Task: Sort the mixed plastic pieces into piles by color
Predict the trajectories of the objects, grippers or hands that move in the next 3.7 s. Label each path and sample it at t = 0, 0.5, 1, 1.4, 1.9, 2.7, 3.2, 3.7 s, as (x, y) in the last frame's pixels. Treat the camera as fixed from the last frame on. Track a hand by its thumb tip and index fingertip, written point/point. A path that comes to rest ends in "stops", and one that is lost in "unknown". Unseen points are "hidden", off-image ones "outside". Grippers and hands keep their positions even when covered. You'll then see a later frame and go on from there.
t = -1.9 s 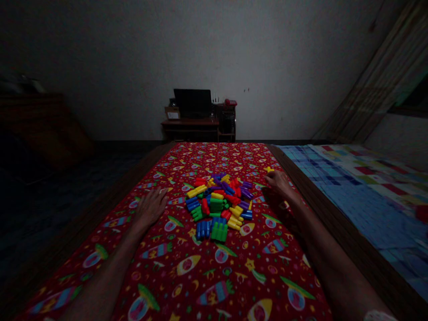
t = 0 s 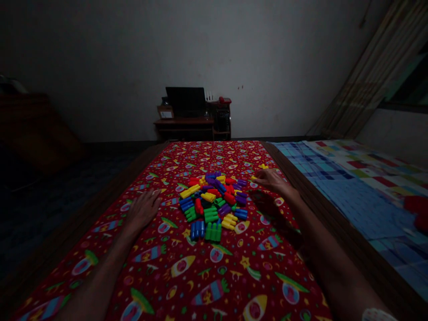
yellow three-tube block: (229, 221) (238, 208) (245, 195) (272, 181) (267, 182) (267, 182) hidden hidden
right hand: (252, 180)/(254, 182) (224, 232)/(217, 224) (248, 193)/(242, 191) (268, 178)/(268, 173) (235, 194)/(235, 189) (268, 173)/(267, 176) (256, 179)/(262, 167) (257, 170)/(259, 168)

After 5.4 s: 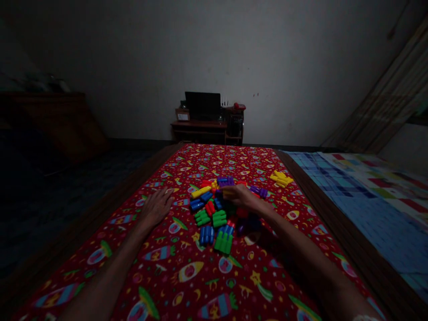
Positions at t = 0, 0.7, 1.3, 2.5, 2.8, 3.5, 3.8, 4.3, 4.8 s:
wide yellow block: (205, 189) (205, 189) (205, 189) (205, 189) (205, 189) (205, 189) (212, 189) (226, 188) (263, 166)
wide yellow block: (197, 193) (197, 193) (197, 193) (197, 193) (197, 193) (197, 193) (195, 194) (222, 199) (216, 201)
small yellow block: (227, 193) (293, 180) (298, 185) hidden hidden hidden hidden hidden hidden
left hand: (170, 199)/(173, 190) (170, 198)/(171, 190) (170, 199)/(172, 190) (170, 199)/(172, 191) (170, 198)/(172, 191) (171, 198)/(173, 190) (171, 199)/(173, 191) (201, 196)/(205, 193) (213, 203)/(207, 209)
right hand: (225, 197)/(219, 194) (297, 174)/(291, 173) (269, 168)/(263, 164) (295, 175)/(292, 176) unknown

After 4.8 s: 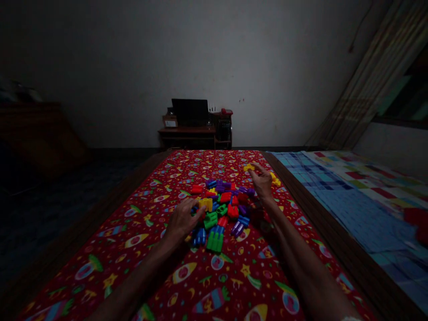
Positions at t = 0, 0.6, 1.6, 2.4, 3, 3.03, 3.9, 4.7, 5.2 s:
wide yellow block: (249, 168) (272, 183) hidden hidden hidden hidden hidden hidden hidden
wide yellow block: (206, 204) (208, 206) (267, 185) (264, 190) (264, 190) (264, 190) (264, 190) hidden hidden
left hand: (204, 207)/(198, 212) (206, 207)/(201, 213) (160, 202)/(163, 197) (161, 204)/(166, 203) stops
right hand: (249, 170)/(248, 166) (272, 177)/(272, 175) (267, 176)/(267, 175) (217, 193)/(213, 195) (209, 196)/(199, 197) (208, 196)/(199, 197) (244, 174)/(241, 174) (265, 192)/(262, 189) (265, 186)/(260, 182)

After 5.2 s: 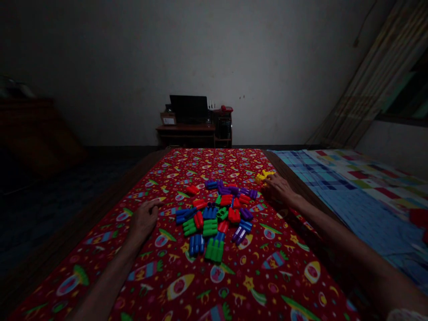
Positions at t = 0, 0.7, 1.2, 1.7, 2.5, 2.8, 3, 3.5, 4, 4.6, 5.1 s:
large green three-tube block: (215, 251) (215, 251) (215, 251) (215, 251) (223, 262) (223, 262) (223, 261) (218, 293) stops
blue three-tube block: (197, 244) (197, 244) (197, 244) (197, 244) (193, 266) (198, 280) (198, 280) (187, 295) stops
green three-tube block: (189, 227) (189, 227) (189, 227) (189, 227) (182, 250) (185, 268) (184, 267) (173, 279) stops
green three-tube block: (210, 227) (210, 227) (210, 227) (210, 227) (210, 251) (211, 252) (210, 251) (205, 269) stops
red two-tube block: (199, 219) (199, 219) (199, 219) (199, 219) (194, 241) (190, 246) (190, 246) (177, 255) stops
red three-tube block: (234, 216) (234, 216) (234, 216) (234, 216) (231, 227) (231, 225) (230, 224) (209, 243) stops
purple two-tube block: (239, 235) (239, 235) (239, 235) (239, 235) (239, 235) (239, 235) (235, 243) (228, 271) stops
small purple block: hidden hidden hidden hidden hidden hidden hidden (208, 209) (234, 191) (205, 193) (244, 177)
left hand: (156, 207)/(162, 205) (156, 207)/(163, 205) (156, 207)/(163, 206) (156, 207)/(164, 205) (156, 206)/(164, 204) (156, 206)/(164, 203) (156, 206)/(164, 203) (156, 207)/(165, 204) (156, 206)/(163, 205) (196, 207)/(195, 208) (193, 206)/(193, 205)
right hand: (268, 186)/(262, 183) (258, 184)/(253, 180) (238, 187)/(235, 183) (220, 171)/(214, 175) (174, 198)/(180, 207) (231, 189)/(225, 191) (234, 206)/(226, 200) (214, 207)/(215, 205) (236, 183)/(239, 183) (211, 192)/(212, 193) (226, 184)/(225, 186)

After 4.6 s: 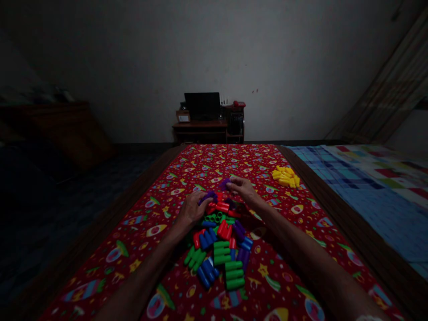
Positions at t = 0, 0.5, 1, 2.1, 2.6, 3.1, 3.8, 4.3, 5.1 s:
small purple block: (224, 184) (261, 169) (261, 169) (261, 169) hidden hidden hidden hidden hidden
purple tube block: (209, 196) (208, 194) (245, 171) (251, 173) hidden hidden hidden hidden hidden
purple three-tube block: hidden hidden hidden hidden hidden hidden (205, 201) (205, 201) (208, 192)
left hand: (212, 198)/(211, 199) (210, 197)/(210, 196) (193, 189)/(196, 186) (172, 197)/(178, 193) (173, 196)/(179, 194) (173, 197)/(179, 193) (172, 197)/(179, 194) (201, 189)/(202, 183) (212, 196)/(212, 187)
right hand: (227, 184)/(228, 185) (240, 178)/(239, 179) (242, 172)/(241, 176) (212, 194)/(208, 189) (245, 183)/(238, 176) (228, 200)/(224, 199) (260, 181)/(258, 182) (234, 183)/(228, 180) (239, 178)/(236, 179)

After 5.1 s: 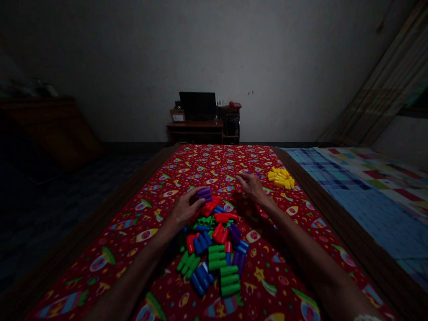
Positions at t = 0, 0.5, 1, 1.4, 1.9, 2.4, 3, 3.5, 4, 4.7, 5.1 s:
purple three-tube block: (203, 194) (246, 177) (242, 179) (241, 173) (243, 173) hidden hidden hidden hidden hidden hidden
purple three-tube block: hidden hidden (190, 206) (190, 206) (190, 206) (187, 203) (217, 184) (243, 174) hidden hidden hidden
small purple block: hidden hidden hidden hidden hidden (197, 214) (197, 214) (198, 207) (221, 179) hidden hidden
left hand: (207, 198)/(207, 189) (186, 190)/(187, 180) (163, 199)/(167, 192) (165, 199)/(171, 195) (172, 198)/(177, 196) (195, 206)/(190, 202) (200, 202)/(199, 196) (198, 211)/(196, 208) (210, 203)/(210, 190) (228, 223)/(234, 213) (208, 287)/(228, 266)
right hand: (235, 180)/(232, 180) (243, 178)/(242, 180) (240, 184)/(244, 171) (238, 175)/(241, 167) (203, 204)/(197, 204) (238, 178)/(239, 183) (219, 182)/(217, 186) (247, 168)/(244, 172) (226, 178)/(222, 182) (231, 178)/(228, 181) (215, 202)/(215, 200)

